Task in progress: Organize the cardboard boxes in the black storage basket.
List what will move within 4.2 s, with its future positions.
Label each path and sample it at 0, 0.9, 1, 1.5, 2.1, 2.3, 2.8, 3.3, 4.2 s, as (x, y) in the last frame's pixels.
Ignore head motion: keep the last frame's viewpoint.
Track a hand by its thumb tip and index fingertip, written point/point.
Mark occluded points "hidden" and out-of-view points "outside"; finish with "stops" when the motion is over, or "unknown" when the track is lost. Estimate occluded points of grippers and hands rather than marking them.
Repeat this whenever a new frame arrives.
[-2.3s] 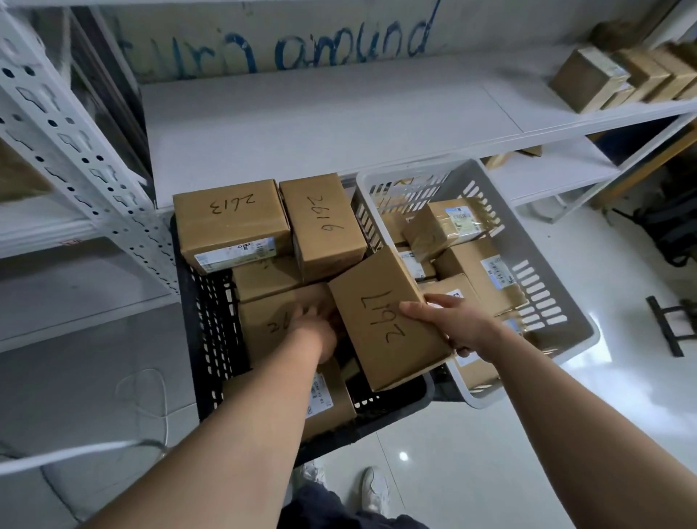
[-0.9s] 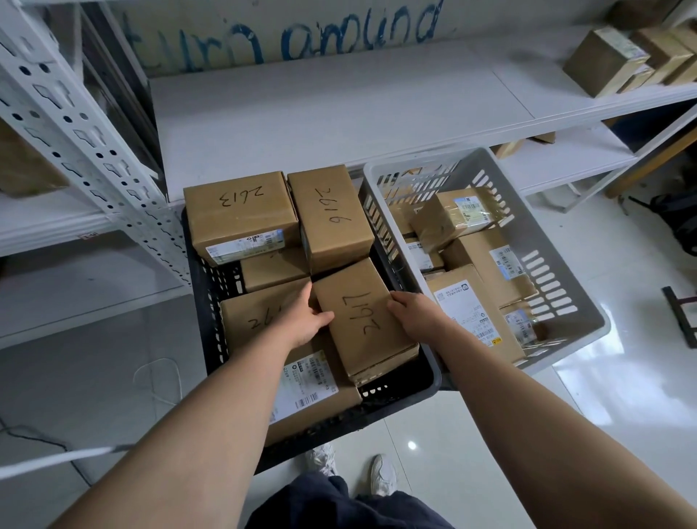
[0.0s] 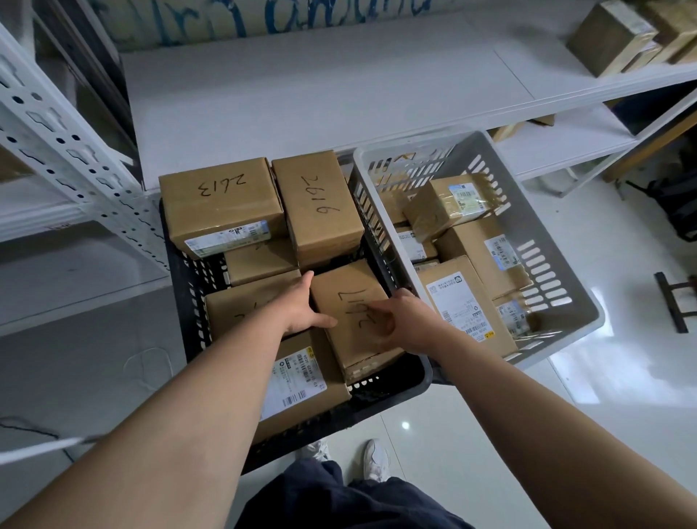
cardboard box marked 2617: (357, 316) (355, 315) (355, 317) (353, 320) (352, 326) (352, 327) (358, 335) (358, 335) hidden
cardboard box marked 2616: (317, 205) (317, 205) (317, 205) (317, 205) (317, 205) (317, 205) (318, 207) (342, 275) (355, 318)
left hand: (338, 323)/(310, 269) (332, 320)/(310, 270) (332, 319)/(309, 269) (334, 327)/(309, 274) (333, 334)/(315, 286) (332, 322)/(314, 282) (293, 233)/(286, 235) (313, 285)/(299, 314) (215, 250)/(188, 252)
right hand: (374, 347)/(365, 298) (394, 341)/(376, 314) (389, 345)/(368, 318) (393, 349)/(367, 330) (384, 346)/(371, 342) (384, 345)/(374, 341) (355, 226)/(353, 219) (372, 268)/(372, 282) (342, 225)/(346, 229)

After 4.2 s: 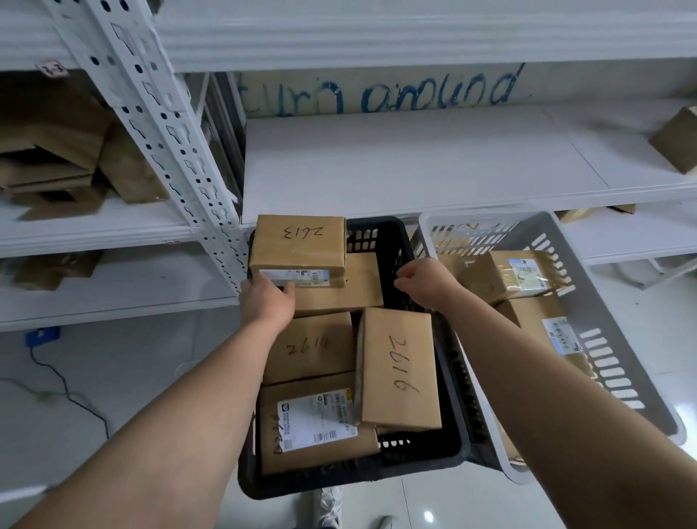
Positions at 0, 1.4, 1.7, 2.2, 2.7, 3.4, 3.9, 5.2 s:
cardboard box marked 2613: (298, 249) (363, 223) (370, 222) (371, 220) (354, 225) (370, 208) (374, 245) (368, 280)
cardboard box marked 2615: (338, 287) (338, 287) (337, 248) (340, 248) (328, 253) (313, 223) (273, 232) (289, 241)
left hand: (287, 282)/(265, 279) (298, 286)/(291, 290) (323, 281)/(296, 294) (333, 273)/(309, 295) (312, 274)/(297, 289) (294, 239)/(271, 244) (276, 237)/(223, 224) (300, 250)/(253, 235)
right hand: (400, 279)/(403, 283) (395, 209)/(400, 228) (406, 211)/(408, 227) (408, 212)/(409, 227) (392, 231)/(377, 238) (413, 209)/(401, 223) (384, 229)/(422, 221) (382, 281)/(392, 292)

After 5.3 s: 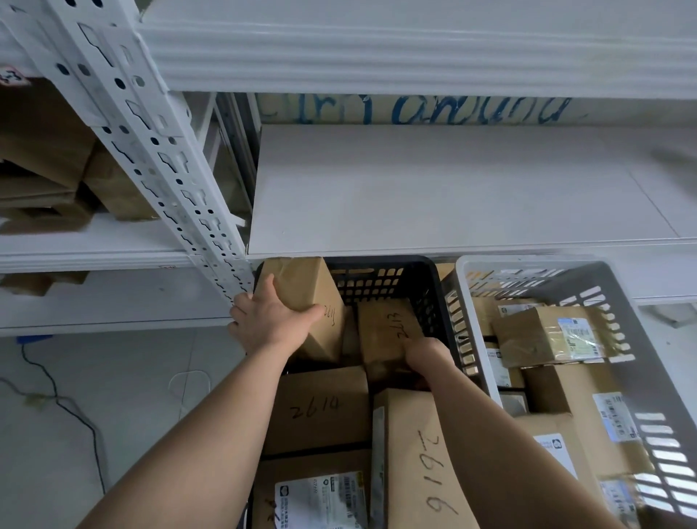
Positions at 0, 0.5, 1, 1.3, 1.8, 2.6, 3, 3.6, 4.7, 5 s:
cardboard box marked 2616: (423, 466) (423, 466) (423, 466) (423, 466) (423, 466) (423, 466) (426, 478) (416, 382) (410, 331) (409, 330)
cardboard box marked 2613: (391, 337) (385, 329) (385, 346) (394, 355) (394, 355) (394, 355) (394, 355) hidden hidden hidden
cardboard box marked 2615: (304, 307) (306, 299) (304, 298) (311, 298) (328, 328) (317, 327) stops
left hand: (319, 305)/(267, 277) (326, 308)/(278, 271) (320, 303)/(272, 272) (308, 299)/(258, 282) (290, 341)/(283, 326) (344, 350)/(331, 345) (416, 431)/(382, 423) (383, 354)/(385, 349) (389, 327)/(364, 291) (388, 336)/(365, 290)
right hand: (412, 349)/(415, 352) (401, 361)/(409, 357) (388, 365)/(387, 351) (369, 308)/(368, 318) (375, 330)/(374, 322) (399, 348)/(405, 351) (438, 417)/(470, 418) (449, 337)/(447, 309) (446, 312)/(435, 292) (434, 330)/(419, 315)

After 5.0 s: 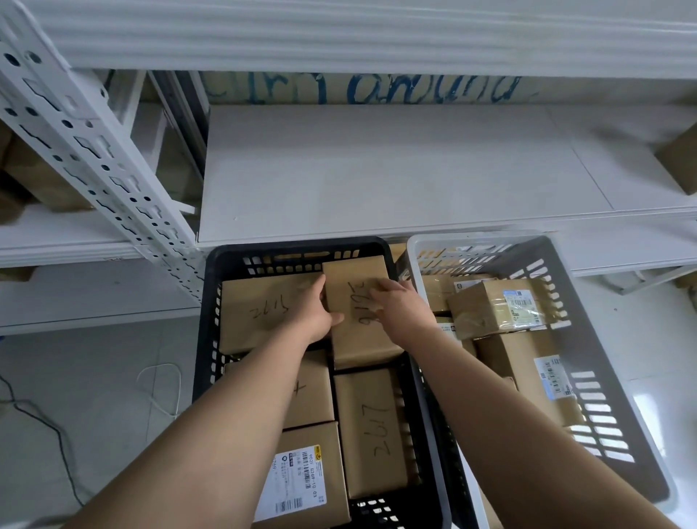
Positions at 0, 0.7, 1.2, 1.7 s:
left hand: (342, 316)/(320, 272) (337, 325)/(331, 272) (337, 334)/(329, 282) (311, 330)/(319, 305)
right hand: (385, 308)/(372, 295) (370, 320)/(360, 290) (368, 322)/(356, 288) (370, 320)/(354, 294)

